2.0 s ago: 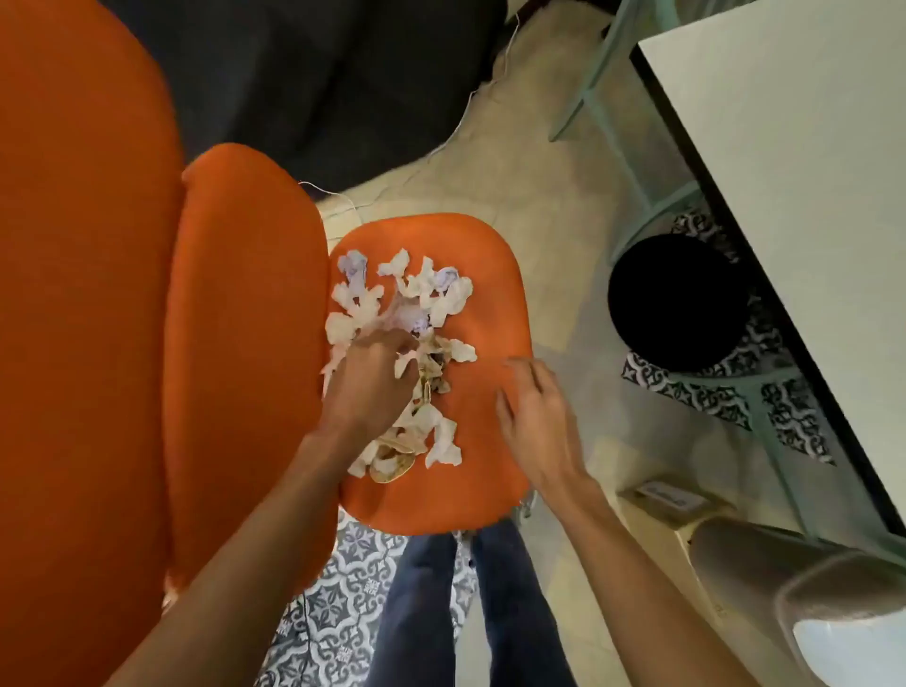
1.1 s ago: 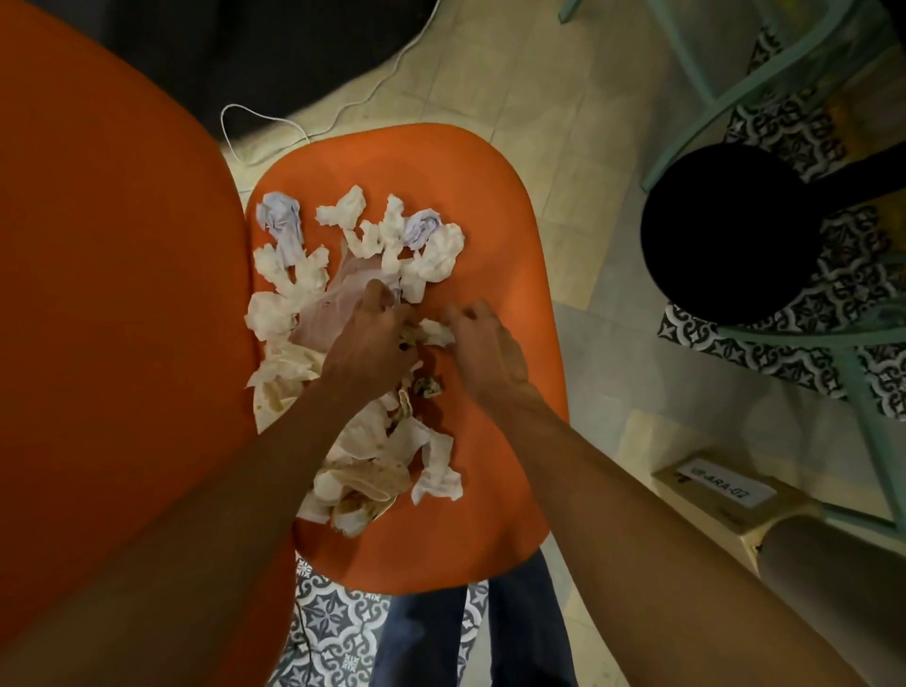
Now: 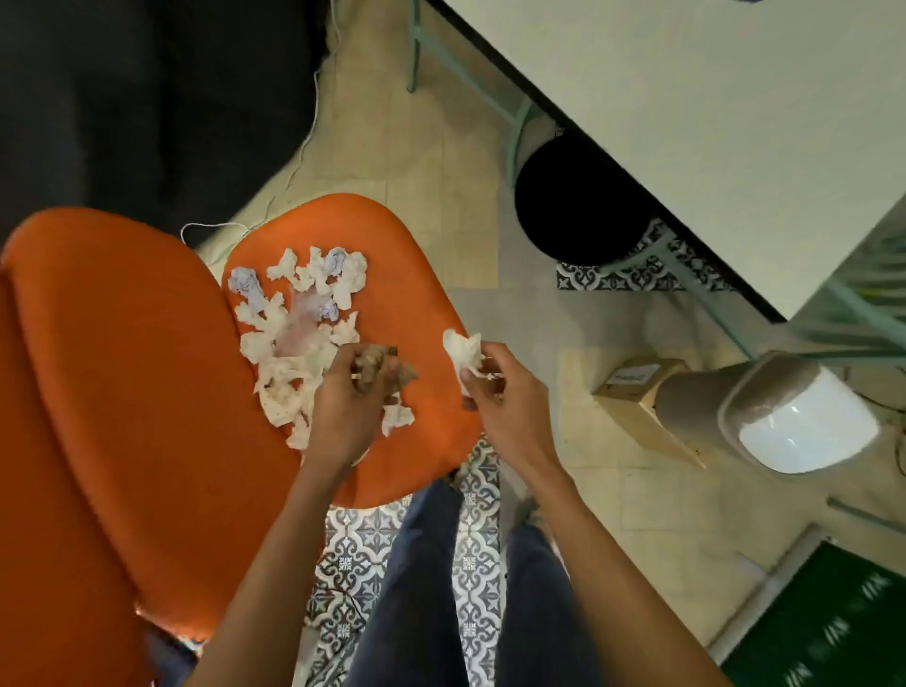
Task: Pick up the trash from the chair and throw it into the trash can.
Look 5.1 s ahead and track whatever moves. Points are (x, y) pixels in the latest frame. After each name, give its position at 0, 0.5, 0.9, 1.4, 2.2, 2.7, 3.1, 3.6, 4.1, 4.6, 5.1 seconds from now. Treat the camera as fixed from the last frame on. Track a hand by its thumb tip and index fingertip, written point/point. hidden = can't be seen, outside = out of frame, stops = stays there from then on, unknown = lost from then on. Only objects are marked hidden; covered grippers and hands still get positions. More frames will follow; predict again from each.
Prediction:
white swing lid of trash can: (810, 422) (810, 422) (810, 422) (810, 422) (826, 404) (806, 398) (816, 399) (795, 422) stops
crumpled white tissue: (463, 351) (746, 450) (884, 505) (879, 474) (836, 458) (793, 432) hidden hidden hidden hidden hidden
crumpled brown wrapper: (377, 368) (651, 466) (808, 505) (829, 451) hidden hidden hidden hidden hidden hidden hidden
left hand: (390, 357)/(381, 351) (674, 476)/(650, 447) (831, 522)/(799, 477) (837, 471)/(833, 438) (796, 463)/(809, 439) (781, 419)/(780, 390) (777, 423)/(778, 394) (732, 431)/(739, 406) (522, 408)/(526, 397) (362, 393)/(366, 386) (344, 374)/(357, 347)
right hand: (466, 370)/(468, 348) (750, 473)/(751, 443) (882, 527)/(885, 506) (871, 493)/(871, 482) (834, 480)/(839, 461) (801, 457)/(808, 424) (794, 450)/(816, 418) (808, 460)/(815, 438) (608, 438)/(610, 426) (434, 412)/(433, 402) (397, 412)/(391, 383)

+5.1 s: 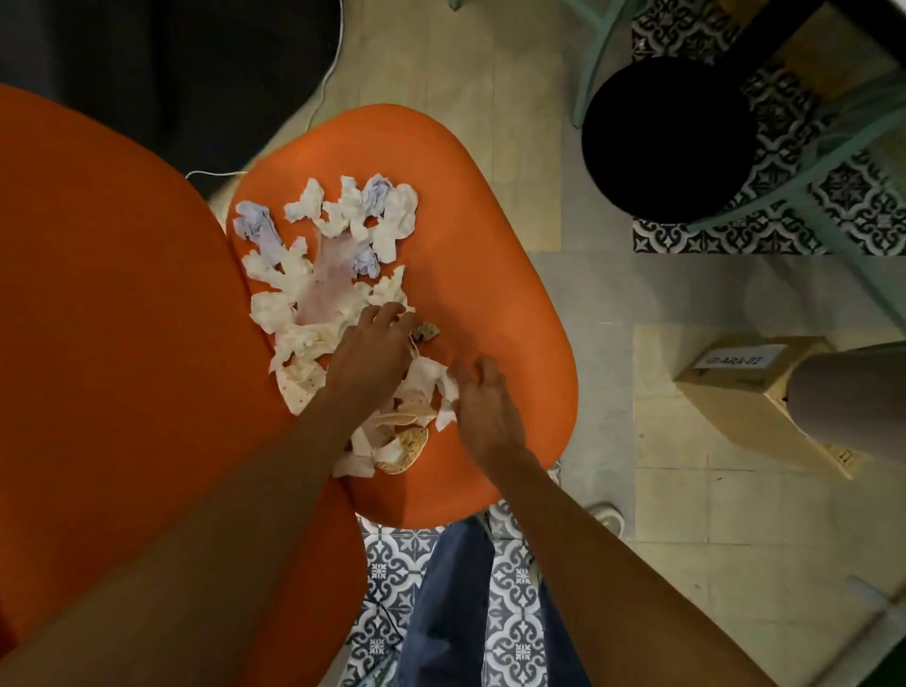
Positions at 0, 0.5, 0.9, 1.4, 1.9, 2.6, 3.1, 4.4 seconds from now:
flattened colorful paper cup: (398, 337) (408, 335) (415, 314) (571, 365) outside outside outside outside
twisted white tissue: (447, 401) (452, 401) (480, 368) (736, 436) outside outside outside hidden
left hand: (393, 348)/(410, 311) (388, 330)/(398, 309) (394, 305)/(397, 287) (576, 370)/(565, 338) outside outside outside outside
right hand: (464, 402)/(455, 362) (468, 401)/(459, 386) (498, 376)/(488, 342) (752, 479)/(793, 422) outside outside outside outside

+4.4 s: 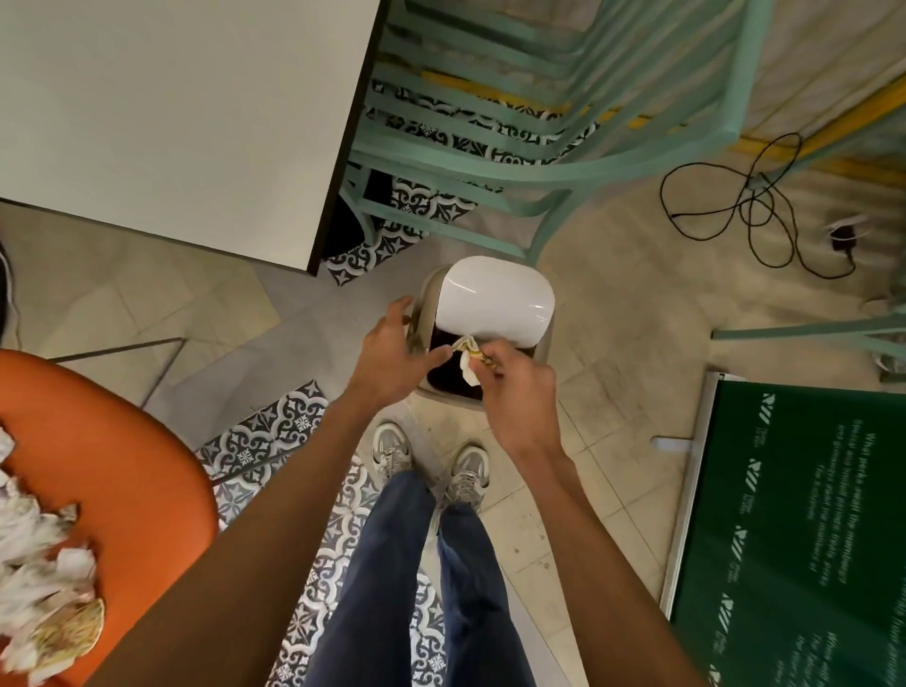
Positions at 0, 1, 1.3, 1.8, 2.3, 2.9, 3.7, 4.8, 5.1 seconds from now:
white swing lid of trash can: (494, 302) (495, 340) stops
small brown scrap: (68, 514) (68, 514) (68, 514) (68, 514) (68, 514) (64, 513) (56, 512) (487, 396) (488, 393)
small white paper piece: (75, 564) (75, 564) (75, 564) (75, 564) (75, 564) (29, 548) outside (418, 391) (447, 380)
left hand: (450, 350)/(411, 299) (374, 403)/(368, 378) (243, 478)/(252, 463) outside (37, 574)/(29, 560) (18, 559)/(8, 552) outside (410, 405)/(425, 383) (442, 393)/(457, 367)
right hand: (474, 362)/(478, 352) (442, 390)/(447, 371) (334, 421)/(342, 410) (68, 552)/(58, 549) (36, 551)/(22, 550) (59, 529)/(51, 526) (23, 533)/(15, 516) (479, 409)/(479, 393) (483, 403)/(482, 369)

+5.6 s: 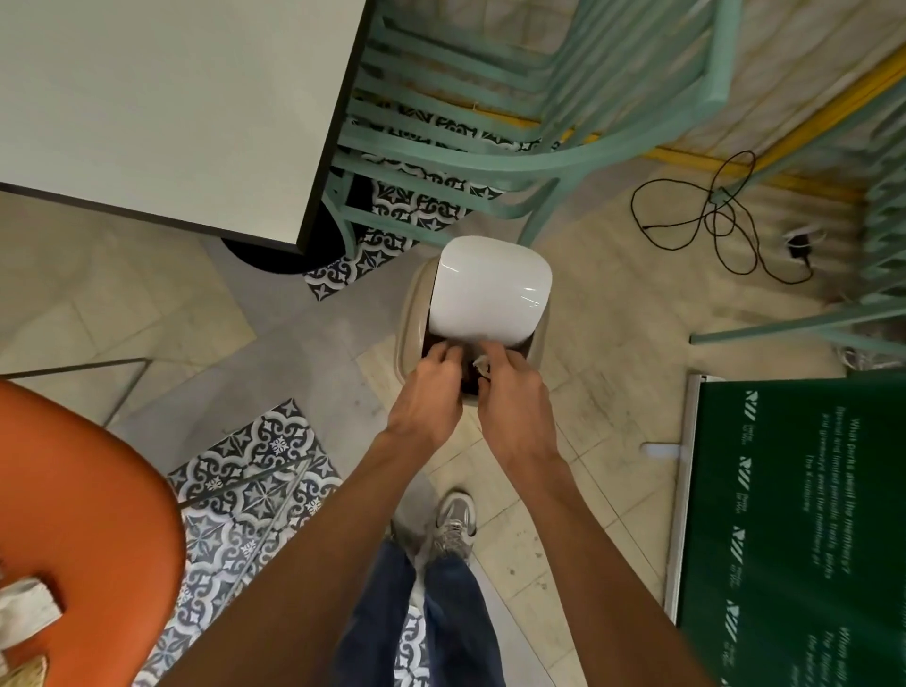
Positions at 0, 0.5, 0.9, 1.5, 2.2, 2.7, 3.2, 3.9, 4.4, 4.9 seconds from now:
white swing lid of trash can: (490, 290) (486, 300) (482, 328) (482, 328) (482, 328) (482, 328) (482, 328) (482, 328) (482, 328) (494, 292)
dotted cream paper: (25, 612) (25, 612) (25, 612) (25, 612) (25, 612) (22, 586) (3, 588) (370, 523) (512, 443) (484, 359)
white tissue wad: hidden hidden hidden hidden outside outside outside (212, 621) (393, 415) (443, 346)
left hand: (446, 386)/(463, 353) (423, 387)/(431, 361) (275, 454)/(280, 428) outside outside outside outside (184, 579)/(220, 614) (384, 446)/(390, 411) (440, 364)/(435, 332)
right hand: (490, 379)/(481, 336) (478, 386)/(476, 347) (393, 420)/(394, 379) outside outside outside/(5, 566) outside (388, 533)/(395, 512) (526, 449)/(549, 429) (480, 369)/(500, 354)

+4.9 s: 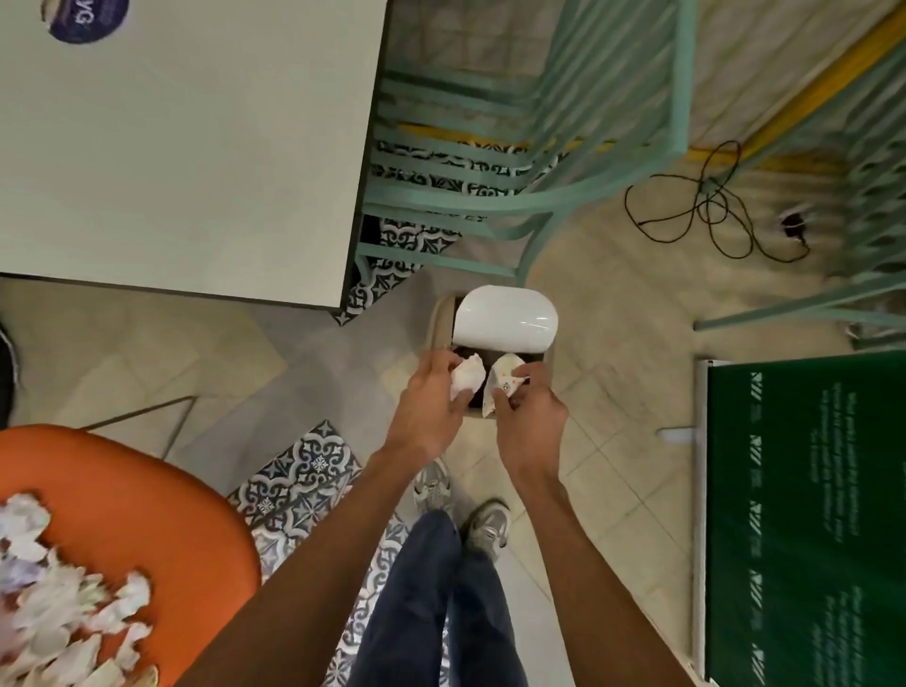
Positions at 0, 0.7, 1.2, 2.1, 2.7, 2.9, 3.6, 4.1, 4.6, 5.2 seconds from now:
white swing lid of trash can: (505, 320) (503, 318) (503, 318) (500, 336) (493, 351) stops
white tissue wad: (467, 375) (483, 385) (481, 377) hidden hidden hidden hidden hidden hidden hidden
long crumpled white tissue: (120, 603) (120, 603) (120, 603) (120, 603) (120, 603) (120, 603) (120, 603) (120, 605) (23, 639) (50, 645)
small curled white tissue: (132, 644) (132, 644) (132, 644) (132, 644) (132, 644) (132, 644) (132, 644) (132, 644) (132, 644) (113, 658)
left hand: (467, 391)/(459, 365) (475, 397)/(478, 368) (450, 367)/(436, 346) (427, 417)/(425, 392) (198, 644)/(206, 632) outside (97, 636)/(74, 619) (113, 624)/(95, 623) (5, 632)/(27, 623) outside
right hand: (500, 391)/(516, 378) (503, 386)/(481, 366) (482, 381)/(497, 372) (469, 400)/(475, 373) (284, 597)/(287, 574) (180, 653)/(182, 631) (112, 614)/(96, 597) (135, 595)/(125, 601) (44, 639)/(32, 624) (124, 649)/(110, 650)

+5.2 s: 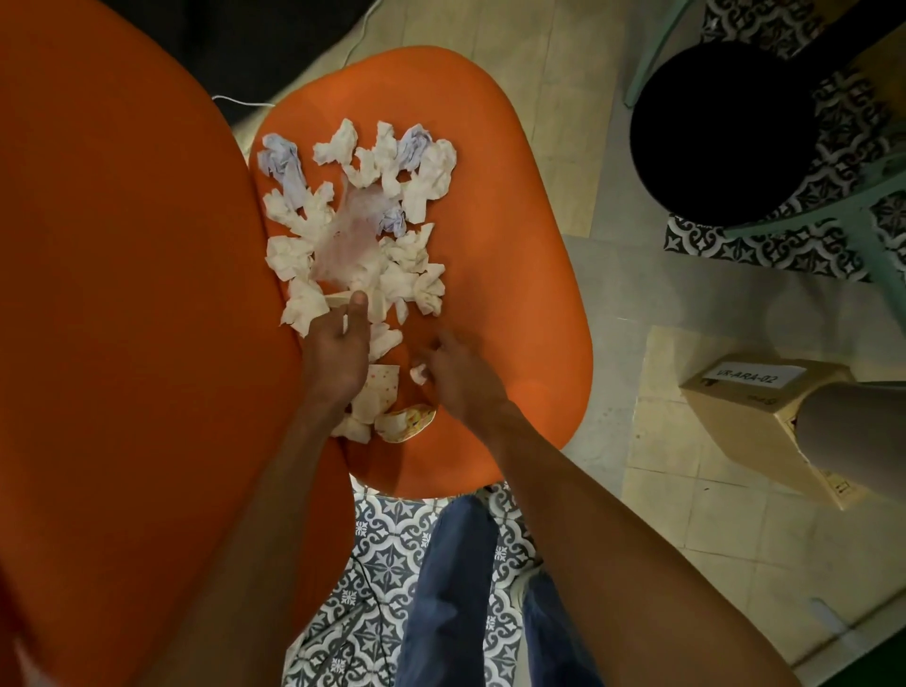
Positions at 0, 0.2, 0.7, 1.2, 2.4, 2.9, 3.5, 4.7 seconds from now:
long crumpled white tissue: (493, 342) (518, 359) (590, 409) outside hidden hidden hidden hidden
small curled white tissue: (419, 374) (454, 346) (746, 421) hidden hidden hidden hidden hidden
crushed yellow-brown paper cup: (408, 422) (408, 422) (408, 422) (408, 422) (408, 422) (408, 422) (408, 422) (450, 405)
left hand: (358, 287)/(373, 337) (364, 296)/(381, 347) (603, 394)/(619, 409) outside outside outside (622, 473)/(627, 450) (388, 424)/(369, 388)
right hand: (432, 376)/(415, 362) (466, 356)/(445, 347) (750, 421)/(739, 392) outside outside outside (746, 507)/(748, 479) (454, 422)/(450, 389)

